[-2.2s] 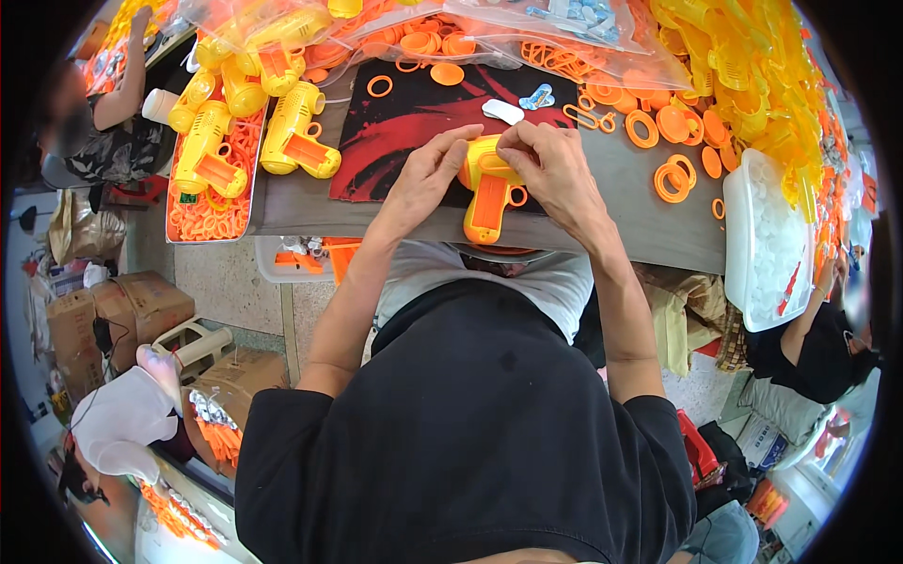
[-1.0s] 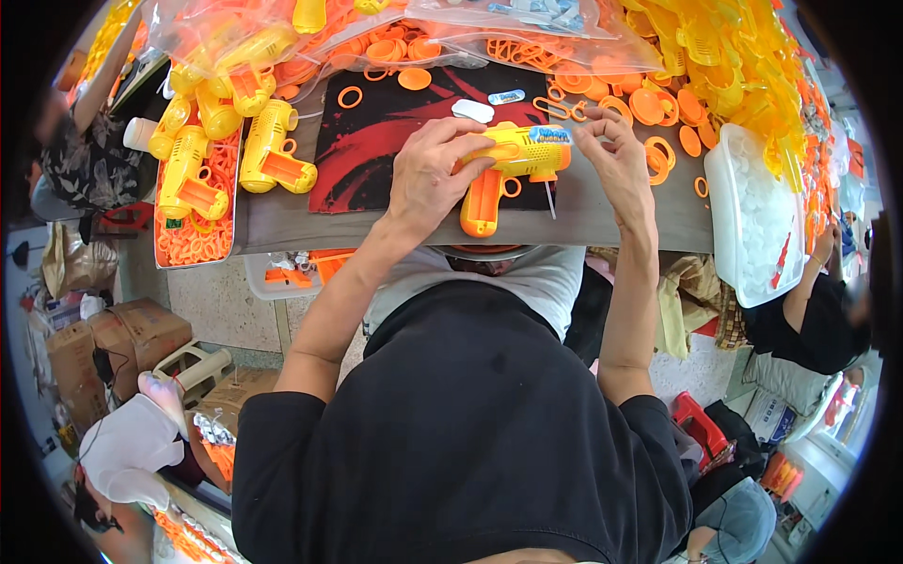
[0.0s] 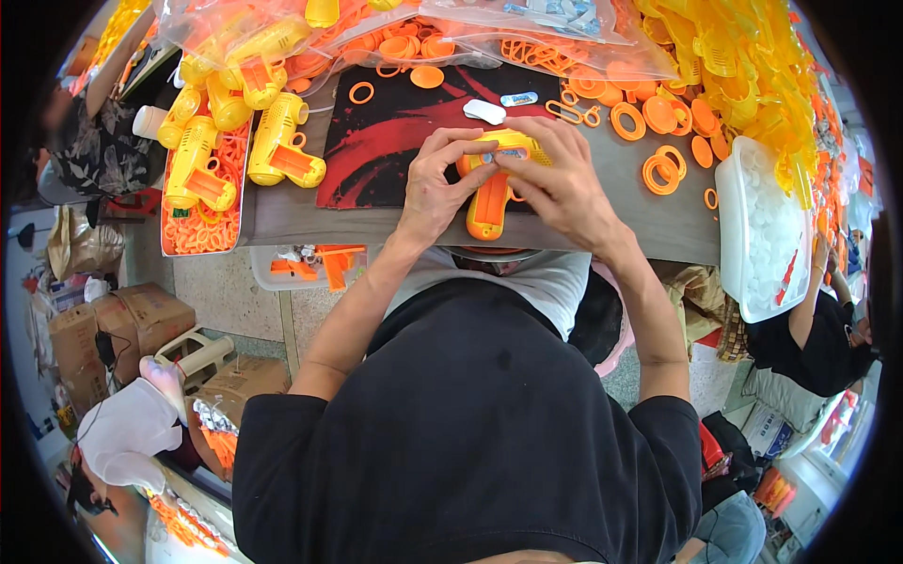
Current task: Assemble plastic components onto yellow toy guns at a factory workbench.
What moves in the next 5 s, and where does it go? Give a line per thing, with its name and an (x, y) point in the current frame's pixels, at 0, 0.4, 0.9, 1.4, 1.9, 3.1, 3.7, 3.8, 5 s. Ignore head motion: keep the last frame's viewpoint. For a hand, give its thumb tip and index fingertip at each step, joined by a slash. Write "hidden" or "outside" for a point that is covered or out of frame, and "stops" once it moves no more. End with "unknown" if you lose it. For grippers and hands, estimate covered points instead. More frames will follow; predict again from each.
yellow toy gun: (501, 161) (511, 158) (457, 170) (482, 160) (465, 166) (499, 159) (499, 162) (498, 161) (512, 160)
blue oval label: (519, 99) (519, 99) (519, 99) (519, 99) (519, 99) (560, 150) (504, 153) stops
orange oval frame: (564, 111) (564, 111) (564, 111) (563, 105) (472, 156) (498, 152) (497, 153) (497, 153) hidden
left hand: (493, 171)/(492, 145) (493, 168)/(494, 143) (424, 163)/(449, 131) (491, 171)/(484, 126) (444, 134)/(447, 117) (485, 165)/(486, 143) stops
right hand: (518, 184)/(501, 159) (520, 150)/(522, 129) (481, 190)/(482, 130) (574, 116)/(580, 109) (488, 149)/(489, 144) (582, 153)/(592, 156) (531, 156)/(538, 157) (531, 156)/(538, 157) (515, 155)/(509, 131)

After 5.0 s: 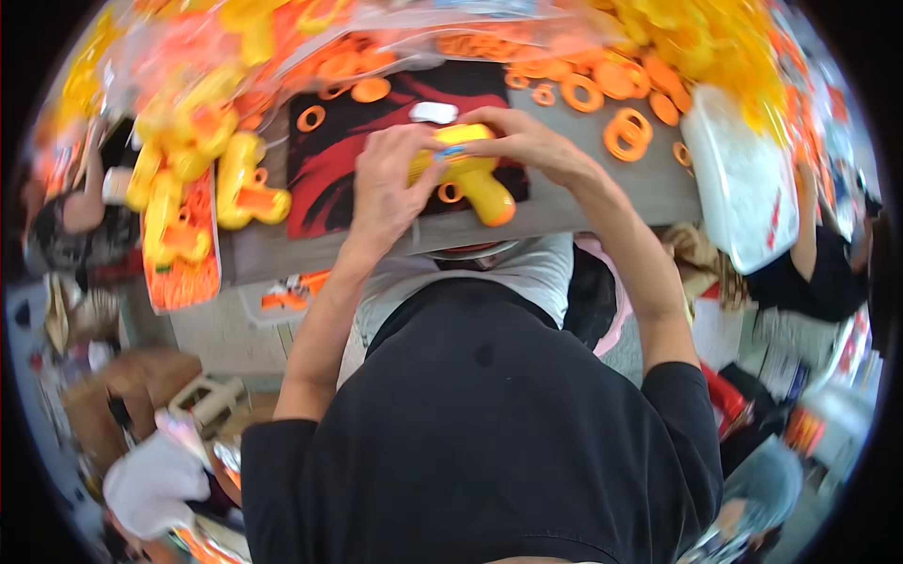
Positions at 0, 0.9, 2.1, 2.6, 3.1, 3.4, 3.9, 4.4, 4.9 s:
yellow toy gun: (460, 157) (667, 244) hidden hidden hidden hidden hidden hidden hidden
yellow toy gun: (243, 183) (248, 215) (242, 235) (409, 142) (434, 131) (426, 122) (423, 123) (462, 191) (375, 185)
wide orange nozzle ring: (625, 138) (625, 138) (618, 134) (518, 98) (470, 109) (467, 95) (461, 99) (508, 195) (357, 124)
left hand: (439, 166)/(435, 148) (284, 178)/(282, 167) (237, 235)/(223, 211) (433, 177)/(405, 110) (456, 155)/(446, 68) (449, 145)/(441, 57) (451, 150)/(438, 42) (456, 222)/(506, 154) (369, 196)/(363, 126)
right hand: (461, 151)/(453, 128) (693, 284)/(689, 280) (614, 141)/(624, 133) (547, 62)/(518, 72) (466, 44)/(438, 58) (470, 85)/(458, 64) (473, 110)/(455, 62) (477, 123)/(442, 139) (562, 67)/(567, 67)

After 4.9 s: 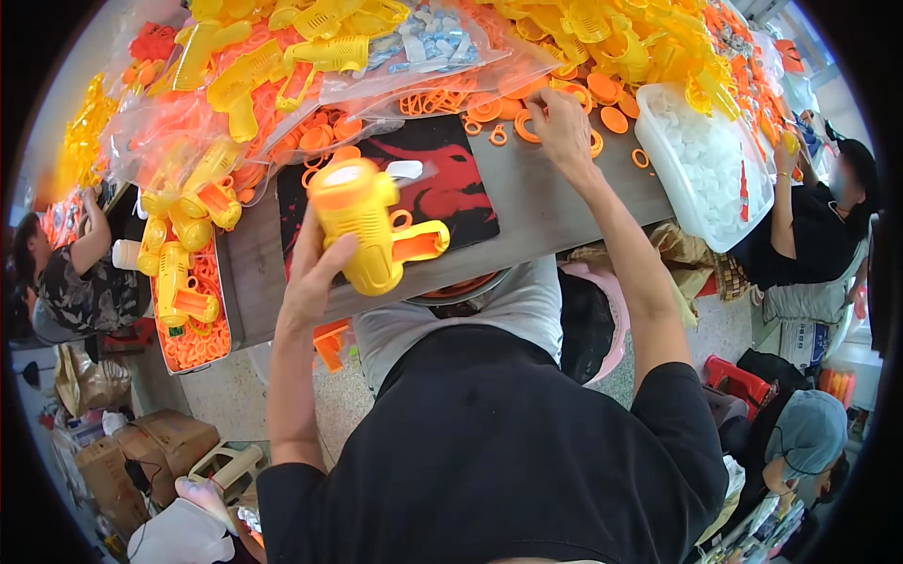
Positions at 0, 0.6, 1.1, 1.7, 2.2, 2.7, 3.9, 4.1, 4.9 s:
yellow toy gun: (364, 233) (363, 231) (383, 168) (370, 179) (344, 193) (369, 212) (431, 208) (430, 212) (396, 245)
wide orange nozzle ring: (343, 180) (317, 188) (344, 127) (348, 143) (297, 171) hidden hidden hidden hidden
orange handle end cap: hidden (522, 94) (476, 155) (418, 235) hidden hidden hidden hidden hidden
orange domed cap: hidden hidden hidden hidden hidden hidden (451, 190) (451, 194) (395, 231)
left hand: (360, 243)/(351, 183) (304, 218)/(356, 178) (368, 152)/(355, 128) (398, 191)/(343, 142) (359, 191)/(311, 168) (395, 239)/(365, 187) (452, 231)/(430, 154) (448, 234)/(433, 164) (413, 265)/(370, 209)
right hand: (522, 107)/(526, 106) (533, 99)/(536, 92) (487, 167)/(463, 150) (399, 216)/(404, 232) (374, 219)/(375, 168) (500, 145)/(494, 124) (454, 160)/(442, 163) (458, 154)/(441, 160) (372, 162)/(383, 167)

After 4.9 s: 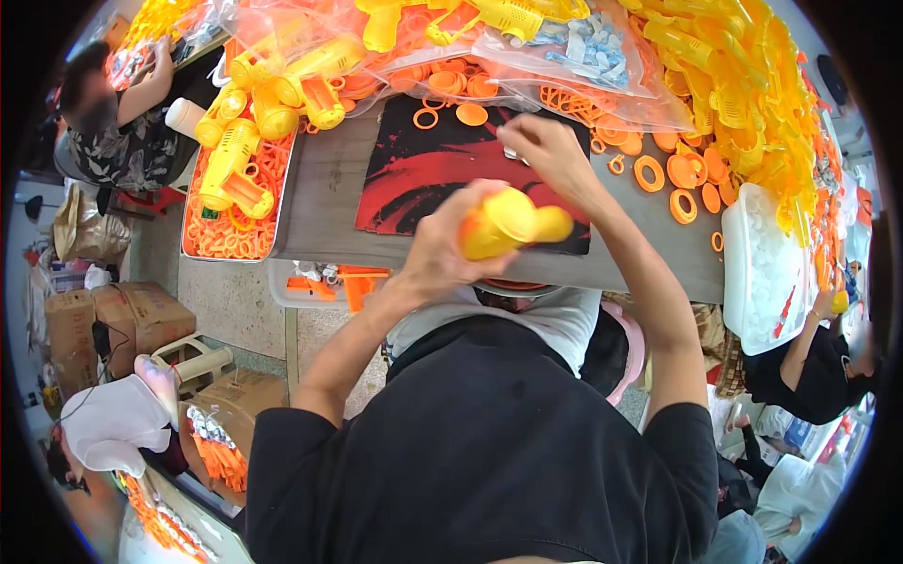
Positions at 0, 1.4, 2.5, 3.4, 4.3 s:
yellow toy gun: (505, 226) (520, 219) (487, 225) (432, 172) (496, 178)
wide orange nozzle ring: hidden (493, 288) (467, 165) (433, 122) (489, 142)
orange handle end cap: hidden (603, 216) hidden hidden (537, 261)
orange domed cap: (511, 213) (520, 179) (504, 278) hidden hidden
thin orange ring: (426, 118) (426, 118) (426, 118) (510, 152) hidden
left hand: (509, 251)/(499, 181) (534, 232)/(505, 154) (459, 228)/(443, 183) (458, 178)/(411, 115) (531, 189)/(482, 116)
right hand: (505, 134)/(508, 142) (583, 137)/(555, 146) (533, 225)/(534, 229) (503, 166)/(517, 126) (527, 176)/(542, 145)

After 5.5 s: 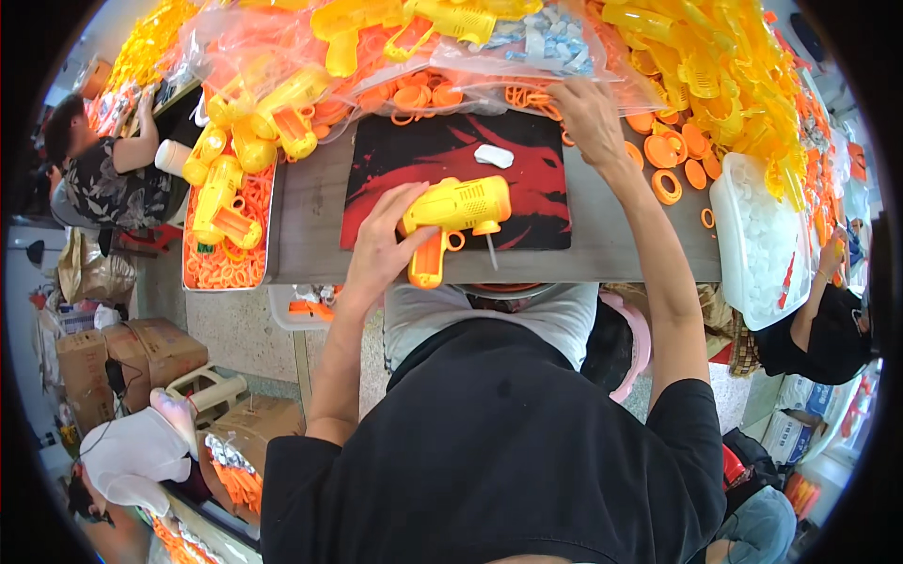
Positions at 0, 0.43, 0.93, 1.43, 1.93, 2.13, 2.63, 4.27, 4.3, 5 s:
yellow toy gun: (451, 211) (478, 201) (475, 205) (472, 206) (412, 207) (413, 205) (428, 198) (495, 178) stops
wide orange nozzle ring: (504, 197) hidden hidden hidden (462, 182) (464, 181) (481, 179) (550, 171) (548, 173) hidden
orange handle end cap: (425, 283) (480, 268) (480, 270) (474, 270) (401, 282) (400, 279) (414, 274) (473, 248) stops
orange domed cap: hidden (450, 203) (448, 207) (444, 202) hidden hidden hidden hidden hidden (447, 179)
thin orange ring: (487, 230) hidden hidden hidden (451, 217) (453, 216) (469, 212) (531, 196) stops
orange oval frame: hidden (483, 195) (479, 198) (473, 198) (395, 208) (398, 205) (415, 198) (484, 171) stops
blue oval label: hidden hidden hidden hidden hidden hidden (516, 139) (546, 149) (542, 154) (494, 169)
left hand: (439, 233)/(429, 183) (481, 219)/(466, 172) (474, 220)/(464, 177) (470, 202)/(464, 179) (380, 213)/(380, 194) (383, 209)/(384, 189) (397, 200)/(398, 181) (472, 185)/(471, 163) stops
right hand: (550, 106)/(548, 94) (497, 188)/(499, 179) (484, 176)/(492, 166) (482, 190)/(488, 185) (499, 157)/(504, 138) (521, 125)/(526, 117) (523, 137)/(520, 131) (565, 146)/(569, 153) (561, 152)/(564, 158) (513, 171)/(515, 155)

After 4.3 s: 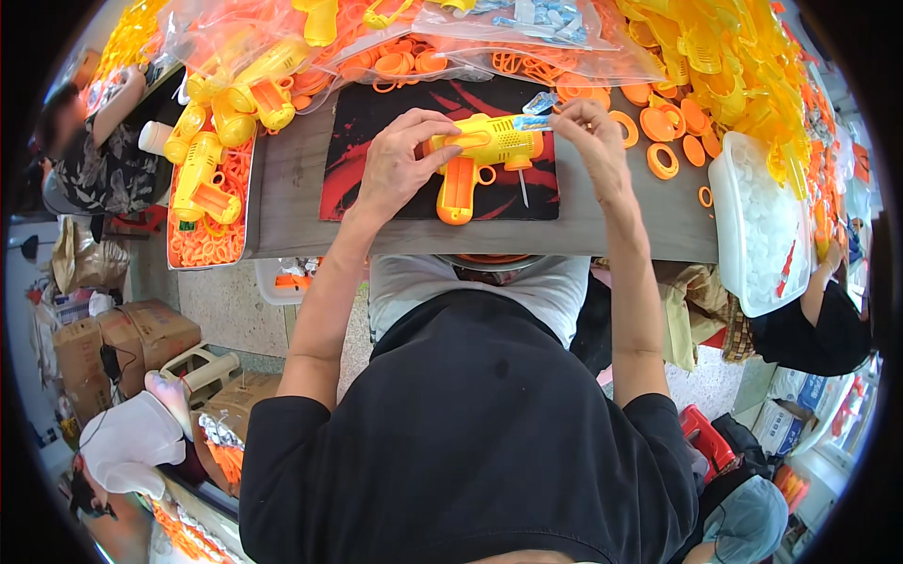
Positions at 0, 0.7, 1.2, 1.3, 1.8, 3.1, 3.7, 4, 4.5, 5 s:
yellow toy gun: (478, 147) (474, 148) (473, 147) (474, 148) (476, 149) (448, 161) (453, 158) (451, 161) (458, 155) (459, 153)
wide orange nozzle ring: (538, 142) hidden hidden hidden hidden hidden (386, 178) stops
orange handle end cap: (453, 219) (455, 218) (457, 218) (455, 218) (454, 219) (494, 214) (505, 208) (509, 206) stops
orange domed cap: hidden (430, 147) (431, 148) (430, 148) hidden (478, 147) (490, 139) stops
thin orange ring: (516, 166) (519, 166) (522, 166) (521, 166) (520, 167) hidden (422, 195) stops
blue oval label: (532, 123) (480, 138) (472, 141) (470, 142) (468, 141) hidden hidden hidden hidden hidden
orange oval frame: hidden hidden hidden hidden hidden (501, 62) (460, 101) (455, 145) (441, 141) (439, 142)
left hand: (455, 154)/(456, 132) (462, 153)/(456, 135) (466, 155)/(459, 134) (466, 155)/(458, 136) (463, 161)/(468, 145) (443, 192)/(447, 127) (452, 106)/(457, 101) (428, 126)/(432, 114) (455, 153)/(445, 131) (456, 151)/(446, 120)
right hand: (552, 121)/(556, 128) (500, 139)/(502, 124) (502, 128)/(492, 107) (495, 125)/(490, 108) (487, 124)/(485, 116) (523, 65)/(509, 60) (468, 95)/(468, 93) (464, 128)/(468, 126) (551, 105)/(555, 99) (539, 100)/(546, 96)

